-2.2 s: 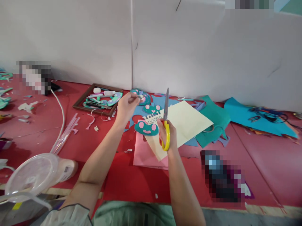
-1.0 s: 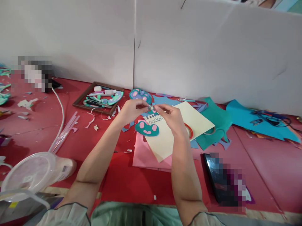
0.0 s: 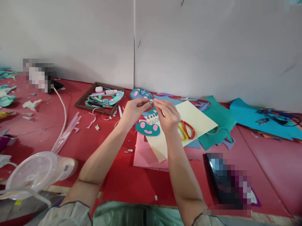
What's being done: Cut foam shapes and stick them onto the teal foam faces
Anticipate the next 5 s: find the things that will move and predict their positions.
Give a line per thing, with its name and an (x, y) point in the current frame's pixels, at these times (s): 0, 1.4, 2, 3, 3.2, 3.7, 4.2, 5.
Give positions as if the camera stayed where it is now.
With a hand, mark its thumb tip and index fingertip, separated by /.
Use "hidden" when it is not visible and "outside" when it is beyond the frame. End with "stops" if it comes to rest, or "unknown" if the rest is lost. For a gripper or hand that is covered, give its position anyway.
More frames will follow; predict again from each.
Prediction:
left hand: (155, 101)/(152, 102) (154, 106)/(154, 106) (151, 106)/(153, 105) (151, 108)/(150, 109) (151, 109)/(149, 110) (151, 108)/(152, 104) (151, 107)/(150, 107) (150, 108)/(150, 109)
right hand: (156, 106)/(149, 104) (155, 104)/(155, 105) (154, 103)/(156, 107) (153, 105)/(155, 107) (153, 105)/(156, 107) (154, 104)/(157, 106) (155, 103)/(156, 105) (154, 106)/(154, 107)

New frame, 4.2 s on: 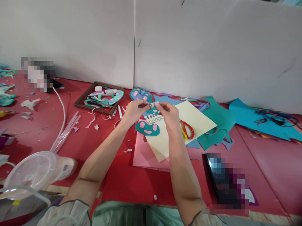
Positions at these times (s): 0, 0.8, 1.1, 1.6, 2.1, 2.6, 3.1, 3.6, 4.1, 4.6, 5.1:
small cream eye cutout: (151, 105) (150, 106) (150, 106) (150, 106) (143, 115) (144, 123) (143, 125) (143, 125) (143, 125) (143, 124) hidden
small cream eye cutout: (155, 104) (154, 106) (154, 106) (154, 106) (158, 114) (154, 127) (154, 127) (154, 127) (154, 127) (154, 126) hidden
left hand: (150, 107)/(150, 107) (150, 108)/(150, 109) (150, 107)/(150, 108) (150, 107)/(149, 108) (142, 116)/(142, 118) (142, 124)/(143, 124) (140, 125)/(142, 125) (140, 125)/(141, 126) (138, 123)/(140, 124) (142, 125)/(141, 123) (143, 123)/(142, 121)
right hand: (155, 103)/(156, 105) (154, 106)/(154, 107) (153, 106)/(153, 107) (153, 106)/(153, 107) (158, 113)/(158, 114) (155, 126)/(155, 128) (154, 127)/(154, 129) (155, 127)/(155, 129) (155, 127)/(155, 129) (155, 126)/(155, 128) (159, 123)/(159, 125)

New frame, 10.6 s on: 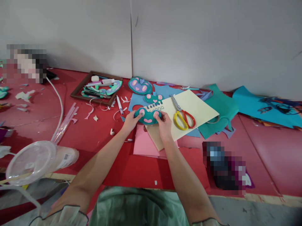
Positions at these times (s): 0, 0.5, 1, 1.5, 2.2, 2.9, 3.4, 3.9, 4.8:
left hand: (143, 113)/(140, 116) (143, 114)/(140, 116) (141, 112)/(140, 114) (135, 110)/(140, 111) (136, 120)/(143, 113) (135, 119)/(142, 112) (136, 119)/(142, 113) (127, 110)/(129, 108) (119, 106)/(120, 105)

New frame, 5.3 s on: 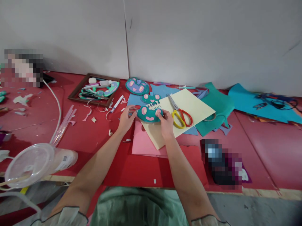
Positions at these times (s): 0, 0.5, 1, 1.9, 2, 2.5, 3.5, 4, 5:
teal foam face with pink eyes and smile: (150, 115) (148, 117) stops
left hand: (136, 112)/(135, 107) (135, 116)/(137, 111) (138, 117)/(139, 113) (135, 113)/(135, 117) (135, 112)/(132, 119) (133, 111)/(126, 122) (114, 109)/(113, 107) (113, 106)/(113, 102) (132, 102)/(134, 101)
right hand: (158, 112)/(159, 111) (155, 114)/(157, 110) (155, 117)/(154, 114) (156, 115)/(155, 116) (158, 114)/(157, 116) (157, 115)/(156, 118) (156, 117)/(155, 120) (156, 117)/(154, 118) (158, 115)/(156, 117)

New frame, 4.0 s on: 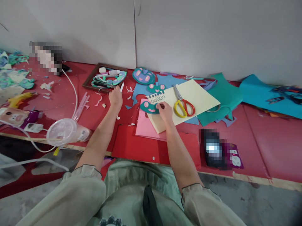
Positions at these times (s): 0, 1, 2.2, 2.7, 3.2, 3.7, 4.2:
white pen tool with red cord: hidden hidden hidden hidden hidden (209, 81) (158, 104)
left hand: (120, 93)/(120, 90) (137, 90)/(139, 90) (145, 104)/(145, 102) (143, 102)/(142, 102) (143, 102)/(143, 101) (144, 97)/(144, 96) (153, 105)/(156, 100)
right hand: (158, 105)/(157, 107) (160, 104)/(159, 105) (159, 105)/(159, 103) (185, 106)/(181, 102) (207, 110)/(209, 104) (200, 88)/(195, 90) (161, 98)/(154, 101)

